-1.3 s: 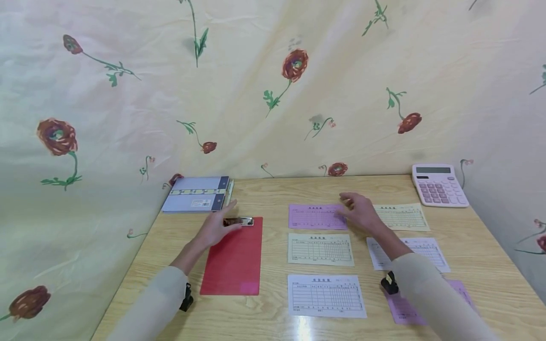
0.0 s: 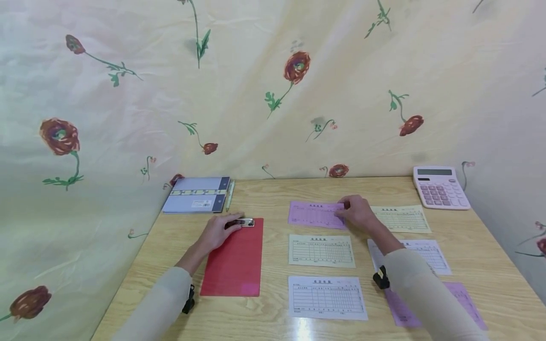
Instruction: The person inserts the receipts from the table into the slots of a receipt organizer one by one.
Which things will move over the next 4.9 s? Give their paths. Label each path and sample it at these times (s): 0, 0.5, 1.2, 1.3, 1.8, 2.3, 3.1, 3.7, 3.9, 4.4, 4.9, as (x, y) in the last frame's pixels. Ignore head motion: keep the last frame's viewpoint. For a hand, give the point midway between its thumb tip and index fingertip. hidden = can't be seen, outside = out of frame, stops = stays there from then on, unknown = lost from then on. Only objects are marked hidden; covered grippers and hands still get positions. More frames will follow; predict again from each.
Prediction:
pink paper receipt: (317, 215) (318, 213) (309, 211) (304, 211) (283, 219) (262, 244) (239, 246) (238, 243) (239, 243) (238, 238) (238, 236)
right hand: (344, 210) (346, 204) (335, 194) (331, 194) (311, 201) (287, 222) (269, 229) stops

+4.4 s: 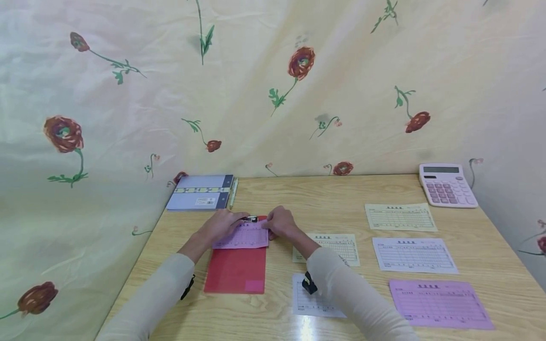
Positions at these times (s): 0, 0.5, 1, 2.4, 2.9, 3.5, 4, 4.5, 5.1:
right hand: (272, 227) (273, 228) (273, 227) (273, 227) (273, 228) (274, 229) (274, 229) (288, 220) (327, 211)

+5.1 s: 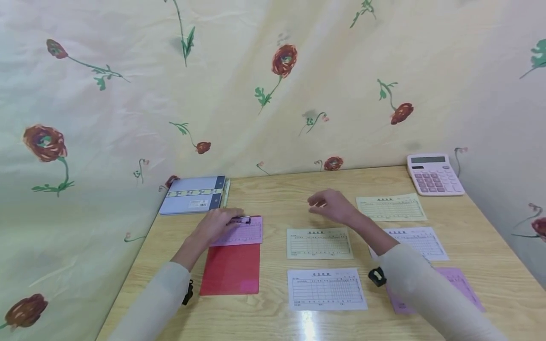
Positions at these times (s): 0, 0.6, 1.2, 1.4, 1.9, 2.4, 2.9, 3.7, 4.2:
pale yellow paper receipt: (319, 243) (319, 243) (319, 244) (318, 244) (320, 242) (319, 240) (297, 236) (249, 246) (236, 242)
right hand: (318, 206) (339, 228) (345, 236) (345, 236) (347, 231) (348, 225) (327, 217) (278, 226) (267, 224)

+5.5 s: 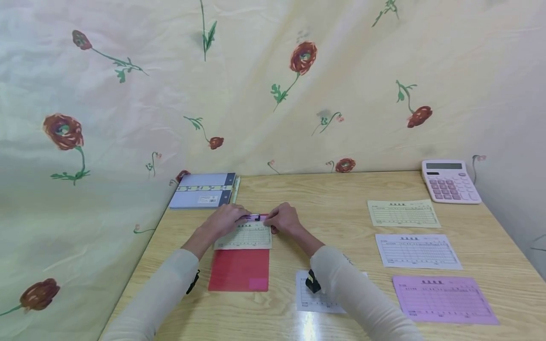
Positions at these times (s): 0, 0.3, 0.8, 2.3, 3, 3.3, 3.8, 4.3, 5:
right hand: (274, 223) (274, 223) (275, 220) (275, 218) (275, 218) (276, 219) (276, 219) (276, 219) (300, 205)

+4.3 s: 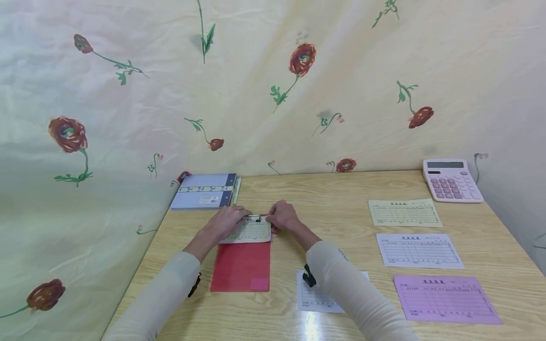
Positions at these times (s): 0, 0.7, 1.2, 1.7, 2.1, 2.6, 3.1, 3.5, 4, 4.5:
white paper receipt: (322, 297) (322, 297) (322, 297) (322, 297) (322, 297) (322, 297) (322, 297) (348, 313) (341, 299) (341, 303)
right hand: (276, 219) (301, 205) (333, 201) (349, 232) (364, 256) (367, 270) (370, 279) (367, 280) (367, 281) (367, 275)

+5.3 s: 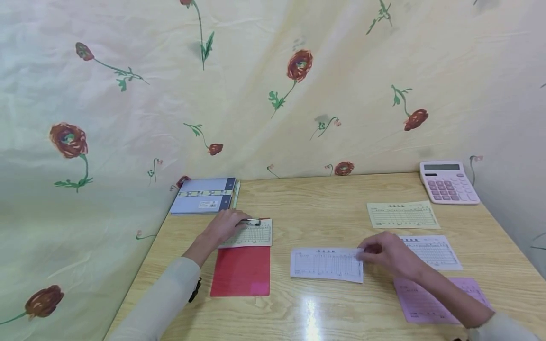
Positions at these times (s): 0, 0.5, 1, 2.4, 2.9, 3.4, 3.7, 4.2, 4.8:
white paper receipt: (327, 264) (312, 246) (287, 245) (247, 249) (243, 243) (244, 242) (244, 241) (244, 238) (246, 235)
right hand: (365, 257) (351, 236) (325, 234) (276, 229) stops

